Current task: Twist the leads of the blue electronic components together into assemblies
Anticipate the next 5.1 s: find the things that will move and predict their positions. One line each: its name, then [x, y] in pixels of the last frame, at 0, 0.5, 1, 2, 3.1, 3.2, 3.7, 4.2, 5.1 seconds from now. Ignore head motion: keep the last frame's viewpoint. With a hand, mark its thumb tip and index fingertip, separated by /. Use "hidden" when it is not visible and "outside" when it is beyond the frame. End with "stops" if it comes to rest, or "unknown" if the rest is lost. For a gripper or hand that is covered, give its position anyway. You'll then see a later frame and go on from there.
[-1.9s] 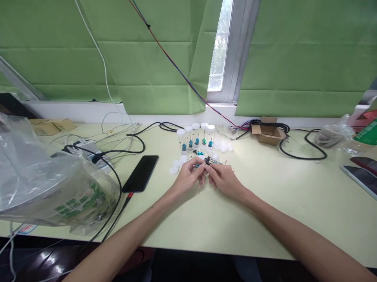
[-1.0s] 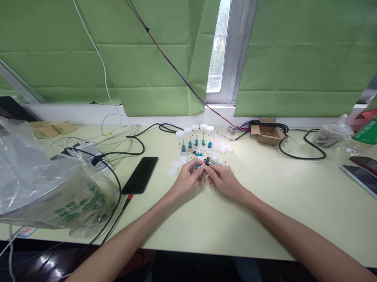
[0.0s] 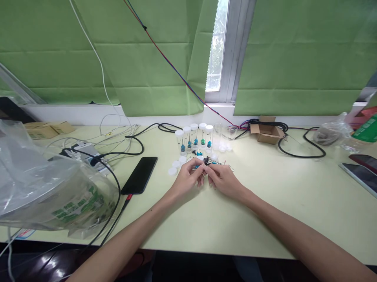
right hand: [206, 167]/[212, 182] [206, 167]/[211, 182] [206, 166]/[211, 182] [207, 165]/[210, 181] [207, 166]/[211, 180] [207, 165]/[210, 178] [204, 170]/[205, 171] [206, 167]/[211, 179] [206, 169]/[207, 176]

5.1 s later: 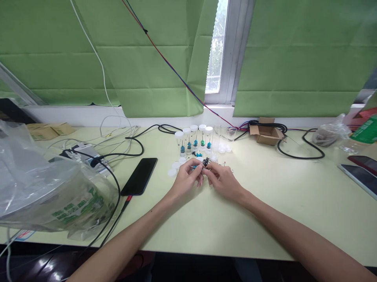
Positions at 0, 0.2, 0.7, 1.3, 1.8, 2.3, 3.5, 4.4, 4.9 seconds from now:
right hand: [205, 171]/[206, 177] [207, 169]/[211, 181] [204, 173]/[204, 169] [205, 171]/[205, 175] [204, 171]/[204, 169] [206, 172]/[205, 170] [208, 166]/[210, 177] [207, 168]/[212, 178] [206, 168]/[206, 171]

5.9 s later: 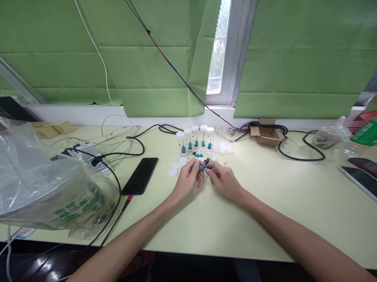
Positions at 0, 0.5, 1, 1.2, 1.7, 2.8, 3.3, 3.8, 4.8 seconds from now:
right hand: [207, 170]/[206, 173] [207, 170]/[206, 171] [207, 171]/[206, 173] [208, 169]/[211, 179] [209, 167]/[214, 180] [208, 169]/[209, 177] [206, 171]/[206, 167] stops

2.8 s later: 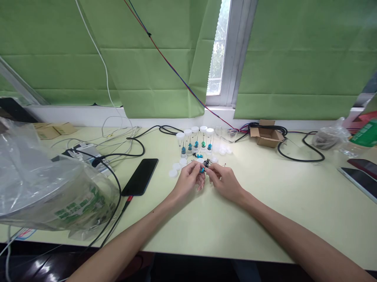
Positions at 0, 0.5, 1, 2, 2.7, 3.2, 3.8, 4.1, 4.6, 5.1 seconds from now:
right hand: [208, 170]/[209, 178] [206, 172]/[206, 168] [207, 172]/[206, 171] [206, 173]/[206, 168] [207, 170]/[208, 177] [206, 171]/[206, 171] [206, 173]/[206, 174] [206, 172]/[206, 176] stops

